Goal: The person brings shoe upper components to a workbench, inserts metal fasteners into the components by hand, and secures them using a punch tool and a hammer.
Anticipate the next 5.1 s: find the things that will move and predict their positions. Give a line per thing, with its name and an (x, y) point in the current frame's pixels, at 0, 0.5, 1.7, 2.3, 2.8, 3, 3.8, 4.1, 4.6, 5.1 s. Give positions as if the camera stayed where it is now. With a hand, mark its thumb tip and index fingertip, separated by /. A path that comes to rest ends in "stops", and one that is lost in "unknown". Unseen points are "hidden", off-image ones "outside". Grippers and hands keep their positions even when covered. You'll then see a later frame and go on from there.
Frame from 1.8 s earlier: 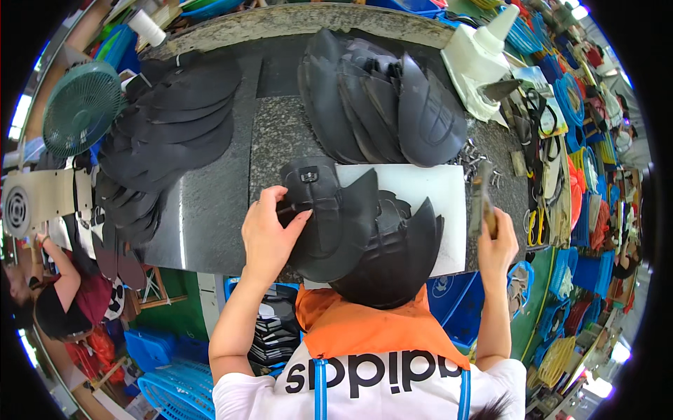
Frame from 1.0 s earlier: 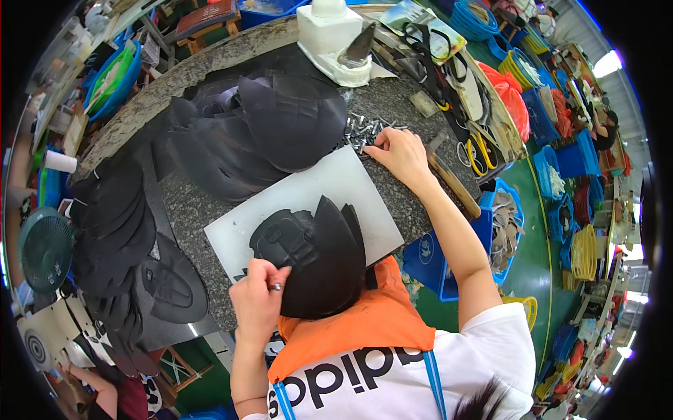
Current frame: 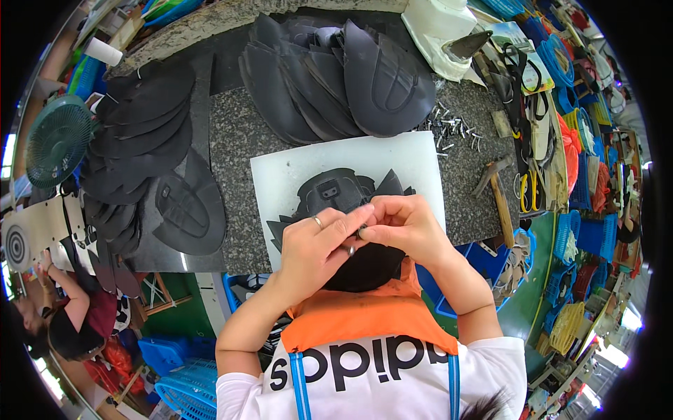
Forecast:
metal punch tool: (349, 250) (343, 273) (304, 211) (303, 184) (273, 176) (204, 202) (352, 254) (350, 254) (354, 280) (339, 267)
black shoe upper: (347, 215) (344, 216) (343, 243) (345, 241) (329, 209) (291, 102) (281, 134) stops
black shoe upper: hidden hidden hidden hidden (394, 238) (394, 238) (356, 217) (357, 221) (357, 218) (358, 244)
small metal fastener: (363, 230) (358, 246) (350, 233) (338, 213) hidden hidden hidden hidden hidden hidden
small metal fastener: hidden hidden hidden hidden hidden hidden (367, 230) (366, 230) (362, 260) (362, 237)
left hand: (354, 235)/(358, 214) (343, 250)/(353, 228) (324, 220)/(327, 213) (315, 191)/(324, 190) (302, 195)/(288, 182) (252, 182)/(228, 171) (358, 250)/(358, 244) (356, 248)/(357, 237) (348, 266)/(358, 249) (338, 224)/(328, 217)
right hand: (362, 229)/(368, 231) (360, 249)/(368, 243) (349, 239)/(357, 233) (351, 216)/(364, 200) (424, 174)/(432, 157) (445, 168)/(451, 154) (365, 238)/(366, 220) (367, 236)/(367, 238) (362, 260)/(369, 263) (366, 240)/(372, 236)

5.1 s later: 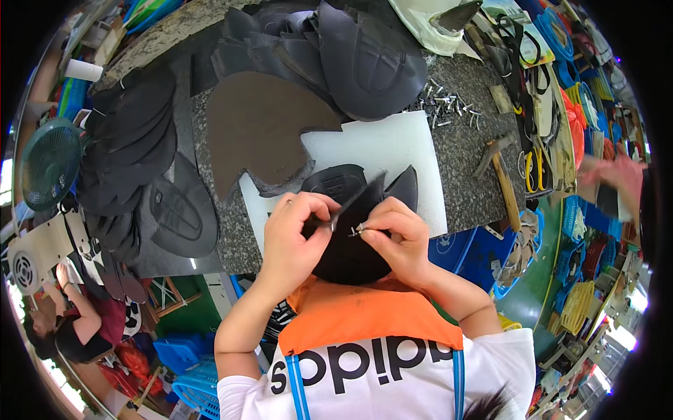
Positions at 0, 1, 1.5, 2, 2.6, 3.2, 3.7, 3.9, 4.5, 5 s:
metal punch tool: (330, 264) (294, 237) (288, 215) (315, 233) (346, 253) (340, 278) (325, 271) (318, 268) (290, 254) (291, 223)
black shoe upper: (349, 239) (348, 247) (357, 233) (251, 116) (242, 137) stops
black shoe upper: (336, 184) (336, 184) (336, 184) (336, 184) (352, 211) (344, 211) (345, 225) (345, 228) (359, 241) (364, 230)
small metal fastener: (355, 230) (353, 240) (345, 219) hidden hidden hidden hidden hidden hidden hidden
small metal fastener: hidden hidden hidden hidden (366, 224) (359, 243) (345, 236) (345, 235) (364, 245) (357, 222)
left hand: (329, 218)/(317, 211) (336, 244)/(348, 229) (323, 224)/(333, 209) (278, 205)/(284, 169) (362, 233)/(373, 202) (342, 249)/(352, 232) (333, 208)/(319, 175) (332, 204)/(322, 180) (350, 244)/(361, 231) (339, 222)/(354, 216)
right hand: (360, 233)/(365, 228) (358, 244)/(365, 238) (406, 187)/(426, 177) (442, 135)/(446, 124) (373, 220)/(376, 226) (362, 249)/(367, 245) (348, 244)/(351, 237) (352, 242)/(352, 235) (370, 249)/(377, 240) (398, 213)/(434, 198)

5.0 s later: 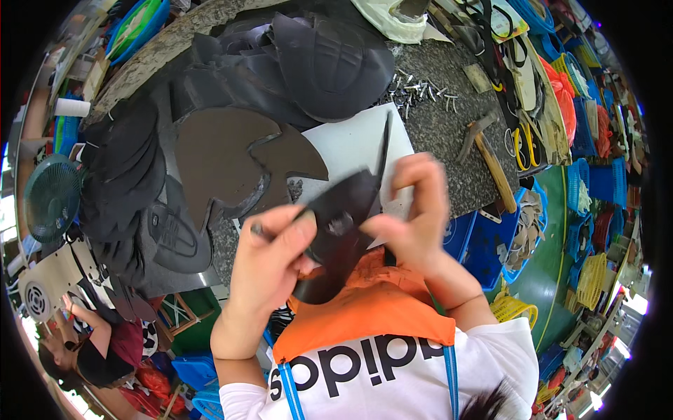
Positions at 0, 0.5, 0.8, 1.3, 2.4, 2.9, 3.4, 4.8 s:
hammer with wooden handle: (488, 157) (489, 149) (402, 215) (381, 219) (390, 179) (348, 176) (304, 192) (298, 225)
black shoe upper: (221, 157) (221, 157) (221, 157) (221, 157) (238, 144) (245, 143) (245, 149) (245, 149)
black shoe upper: (339, 231) (377, 174) (353, 170) (355, 167) (160, 246) stops
small metal fastener: (339, 224) hidden hidden hidden (156, 213) stops
left hand: (308, 226)/(324, 219) (323, 247)/(347, 230) (323, 242)/(333, 230) (333, 242)/(336, 230) (277, 225)/(247, 188) (274, 222)/(263, 202) (277, 253)/(275, 234) (273, 252)/(268, 235)
right hand: (372, 210)/(408, 190) (491, 169)/(495, 150) (411, 233)/(403, 217) (396, 223)/(399, 206) (396, 198)/(398, 182) (353, 189)/(355, 172) (316, 203)/(323, 181) (319, 215)/(319, 197)

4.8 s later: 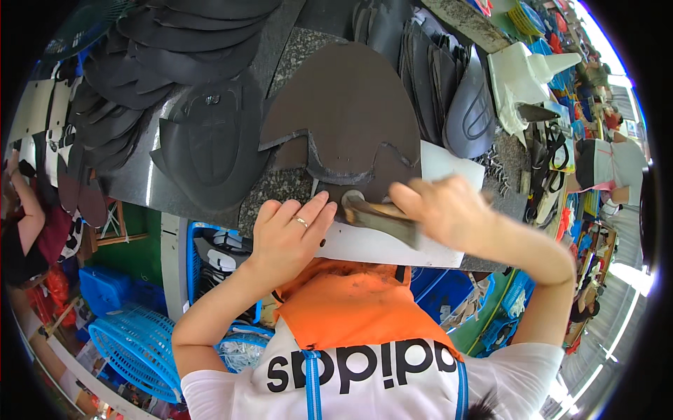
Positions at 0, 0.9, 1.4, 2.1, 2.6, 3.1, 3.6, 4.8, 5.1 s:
hammer with wooden handle: (381, 215) (394, 133) (332, 119) (446, 166) (464, 164) (461, 168) (464, 172) (472, 169) (380, 68)
metal punch tool: hidden hidden hidden hidden (280, 154) (305, 153) (320, 153) outside outside
black shoe upper: (373, 184) (373, 184) (373, 184) (373, 184) (373, 184) (373, 184) (367, 143) outside outside
black shoe upper: (342, 110) (342, 110) (342, 110) (342, 110) (368, 193) (233, 161) (284, 85) stops
small metal fastener: hidden hidden hidden (346, 200) (346, 200) (346, 200) hidden hidden outside
small metal fastener: hidden hidden hidden (348, 161) (339, 169) (277, 140) (236, 122) hidden hidden
left hand: (318, 223)/(333, 205) (336, 198)/(341, 177) (344, 197)/(350, 174) (310, 179)/(337, 154) (296, 167)/(313, 129) (232, 145)/(233, 110) (316, 186)/(332, 174) outside outside
right hand: (400, 217)/(411, 202) (396, 155)/(395, 138) (356, 131)/(376, 113) (423, 182)/(430, 169) (456, 185)/(453, 172) (449, 190)/(449, 177) (451, 191)/(451, 177) (456, 170)/(454, 164) (354, 58)/(362, 53)

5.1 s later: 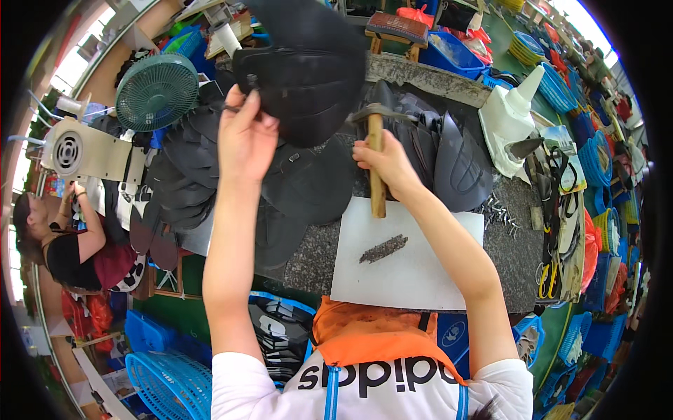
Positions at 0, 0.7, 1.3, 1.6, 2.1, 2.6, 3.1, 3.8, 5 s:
hammer with wooden handle: (375, 152) (371, 174) (429, 257) (471, 261) (450, 199) (459, 211) (393, 312) (440, 266) (440, 257)
metal punch tool: (242, 111) hidden hidden hidden hidden hidden hidden (377, 223) hidden
black shoe upper: (303, 73) (262, 107) stops
black shoe upper: (310, 181) (310, 181) (292, 177) (258, 213) (273, 210) stops
black shoe upper: (463, 168) (463, 168) (463, 168) (463, 168) (450, 150) (433, 199) (407, 261) stops
left hand: (251, 99)/(247, 83) (277, 195)/(260, 163) (267, 224)/(271, 199) (261, 262)/(266, 238) (272, 206)/(269, 185) (263, 198)/(261, 183) (256, 191)/(256, 174) (385, 228)/(386, 218) (393, 239)/(399, 231)
right hand: (354, 149)/(361, 143) (351, 169)/(357, 167) (445, 265)/(445, 251) (476, 271)/(483, 258) (451, 210)/(468, 203) (468, 216)/(467, 194) (407, 318)/(404, 297) (442, 280)/(441, 263) (457, 262)/(458, 248)

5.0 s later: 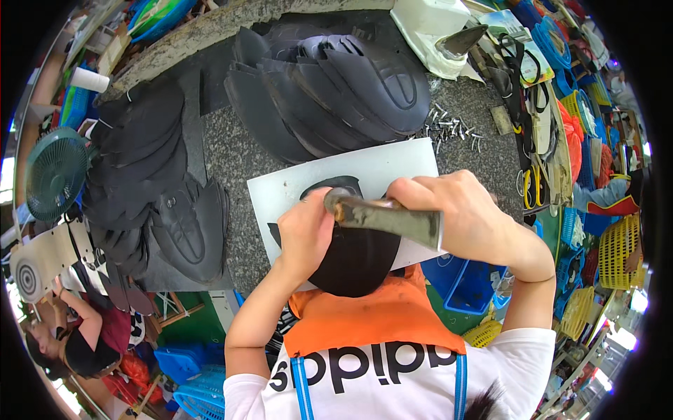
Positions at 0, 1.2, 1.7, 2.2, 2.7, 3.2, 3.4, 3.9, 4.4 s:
hammer with wooden handle: (384, 217) (397, 184) (359, 207) (317, 159) (327, 175) (387, 128) (380, 144) (364, 132) (316, 264)
metal punch tool: hidden (253, 228) (266, 173) (293, 204) (321, 236) (348, 266) (339, 263) (243, 222) (248, 194)
black shoe upper: (384, 84) (308, 206) (309, 231) (309, 231) (309, 231) (337, 236) (344, 240) (334, 246) (334, 246)
black shoe upper: hidden (371, 89) (371, 89) (371, 89) (371, 89) (371, 89) (377, 81) (344, 86) (291, 232)
left hand: (328, 204)/(331, 193) (261, 228)/(268, 225) (273, 172)/(272, 165) (287, 179)/(287, 173) (288, 180)/(291, 177) (352, 272)/(356, 270) (349, 271)/(353, 268) (249, 219)/(246, 214) (255, 192)/(252, 184)
right hand: (408, 218)/(405, 201) (369, 204)/(375, 174) (364, 228)/(370, 209) (321, 189)/(321, 162) (349, 190)/(345, 169) (393, 140)/(405, 110) (397, 141)/(389, 124) (377, 136)/(379, 116) (324, 268)/(325, 248)

